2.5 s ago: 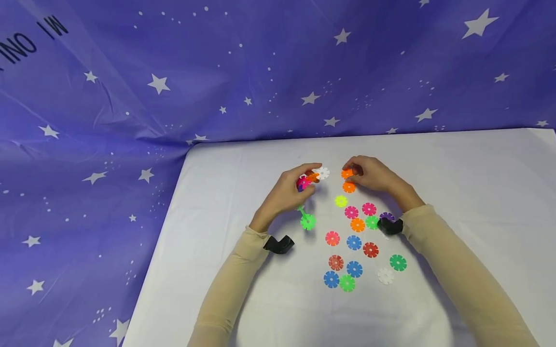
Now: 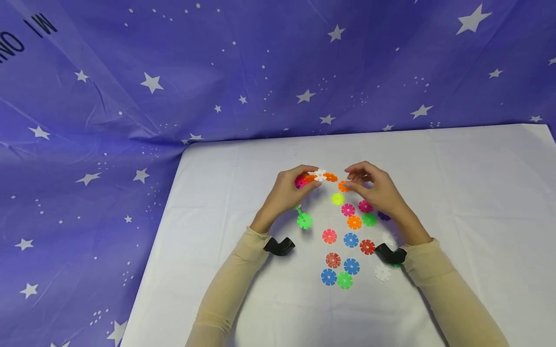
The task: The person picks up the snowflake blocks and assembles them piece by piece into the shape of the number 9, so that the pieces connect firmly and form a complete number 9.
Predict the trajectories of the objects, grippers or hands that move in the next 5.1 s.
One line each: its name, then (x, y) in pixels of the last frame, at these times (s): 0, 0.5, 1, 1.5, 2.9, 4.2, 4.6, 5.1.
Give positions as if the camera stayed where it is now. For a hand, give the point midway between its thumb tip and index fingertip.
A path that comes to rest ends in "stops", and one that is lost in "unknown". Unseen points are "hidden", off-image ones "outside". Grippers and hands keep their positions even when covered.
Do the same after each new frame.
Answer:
multicolored snowflake block chain: (301, 181) (301, 183) (301, 187) (301, 188) (303, 193) (313, 200) (311, 201) (310, 204)

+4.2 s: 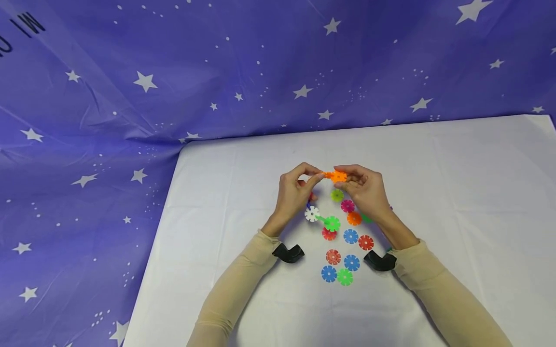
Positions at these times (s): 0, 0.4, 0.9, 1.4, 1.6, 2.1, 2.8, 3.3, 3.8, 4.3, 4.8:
multicolored snowflake block chain: (312, 198) (310, 198) (309, 202) (302, 195) (301, 199) (301, 202) (299, 207) (298, 209) (300, 211) (303, 212) (306, 212)
orange snowflake block: (328, 174) (329, 175) (328, 176) (318, 175) (316, 176) (317, 181) (314, 182) (312, 186) (313, 185) stops
orange snowflake block: (339, 176) (340, 176) (338, 176) (328, 173) (326, 173) (326, 179) (323, 180) (322, 186) (323, 183) stops
yellow snowflake block: (337, 195) (337, 195) (337, 195) (337, 195) (337, 195) (341, 194) (340, 190) (340, 182) stops
right hand: (334, 177) (334, 176) (334, 177) (337, 192) (336, 196) (339, 195) (343, 190) (339, 182) (336, 182) stops

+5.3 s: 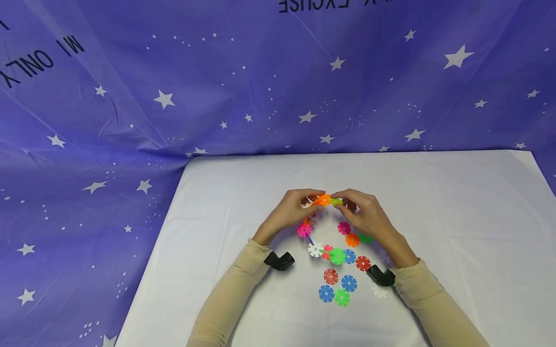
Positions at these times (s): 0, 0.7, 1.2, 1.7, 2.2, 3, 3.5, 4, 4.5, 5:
orange snowflake block: (324, 200) (326, 201) (316, 197) (309, 195) (306, 195) (312, 196) (314, 199) (315, 201) (315, 202) (308, 201)
yellow snowflake block: (336, 201) (337, 201) (326, 197) (319, 195) (317, 195) (322, 198) (324, 201) (327, 203) (327, 204) (317, 200)
pink snowflake block: hidden hidden (363, 223) (363, 223) (364, 213) (347, 199) (339, 199) (337, 200) (336, 202) (327, 197)
left hand: (324, 201) (326, 202) (320, 198) (312, 197) (313, 196) (320, 199) (323, 202) (324, 204) (325, 205) (320, 200)
right hand: (333, 205) (333, 204) (346, 201) (364, 224) (363, 214) (347, 200) (339, 200) (336, 201) (334, 204) (344, 222)

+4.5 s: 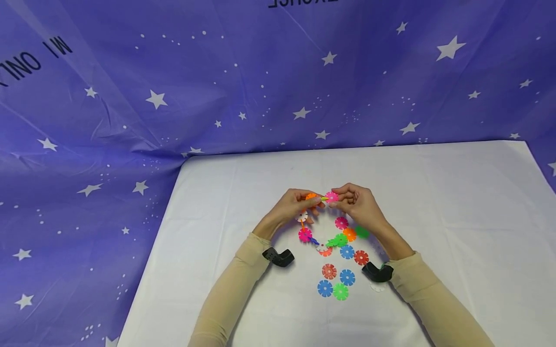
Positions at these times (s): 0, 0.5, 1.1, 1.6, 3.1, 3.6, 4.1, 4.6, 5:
multicolored snowflake block chain: (305, 234) (304, 233) (303, 234) (299, 241) (312, 245) (315, 246) (312, 245) (305, 238) (305, 239)
orange snowflake block: (311, 198) (304, 197) (303, 200) (302, 203) (305, 203) (307, 204) (307, 204) (295, 199) (294, 200)
yellow snowflake block: (323, 200) (314, 196) (310, 197) (310, 203) (313, 202) (315, 203) (314, 203) (302, 197) (300, 197)
pink snowflake block: (332, 198) (323, 193) (320, 194) (320, 203) (323, 199) (324, 200) (324, 199) (311, 192) (309, 194)
magenta snowflake block: (341, 223) (341, 223) (345, 217) (338, 205) (331, 200) (333, 203) (333, 202) (320, 192) (318, 194)
right hand: (330, 199) (341, 217) (342, 221) (340, 206) (333, 204) (335, 208) (335, 207) (368, 215) (377, 225)

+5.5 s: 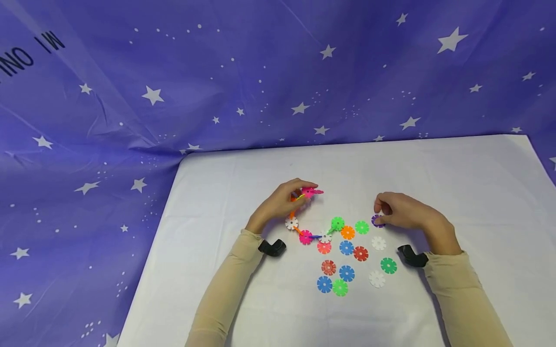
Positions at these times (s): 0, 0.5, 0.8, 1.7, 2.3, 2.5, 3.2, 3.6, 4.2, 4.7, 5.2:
multicolored snowflake block chain: (306, 237) (307, 240) (307, 240) (309, 243) (311, 244) (313, 245) (314, 246) (314, 246) (314, 244) (308, 244) (305, 243)
orange snowflake block: (295, 200) hidden hidden (298, 211) (300, 213) (300, 213) (301, 214) (302, 214) (301, 214) (302, 207) (300, 202)
purple snowflake block: (378, 221) (373, 203) (360, 195) (335, 196) stops
right hand: (377, 220) (372, 210) (358, 197) (331, 195) stops

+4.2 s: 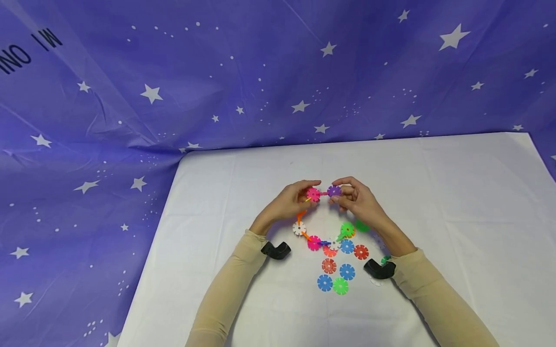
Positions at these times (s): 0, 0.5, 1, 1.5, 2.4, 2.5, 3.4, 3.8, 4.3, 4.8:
multicolored snowflake block chain: (314, 243) (309, 243) (305, 242) (310, 243) (319, 240) (319, 240) (317, 244) (317, 246) (324, 247) (325, 245)
orange snowflake block: (301, 213) (302, 206) (300, 200) (304, 200) (298, 214) (298, 214) (302, 217) (304, 218) (305, 211) (307, 215)
purple snowflake block: (334, 192) (336, 190) (335, 192) (338, 189) (326, 193) (327, 194) (336, 199) (336, 206) (336, 209) (340, 208)
light green snowflake block: (361, 226) (361, 226) (361, 226) (361, 226) (361, 225) (362, 225) (358, 206) hidden hidden hidden
left hand: (317, 194) (317, 197) (317, 196) (322, 195) (314, 198) (315, 198) (324, 200) (323, 198) (317, 196) (310, 207)
right hand: (332, 191) (333, 190) (333, 192) (336, 189) (361, 227) (361, 228) (348, 194) (331, 199) stops

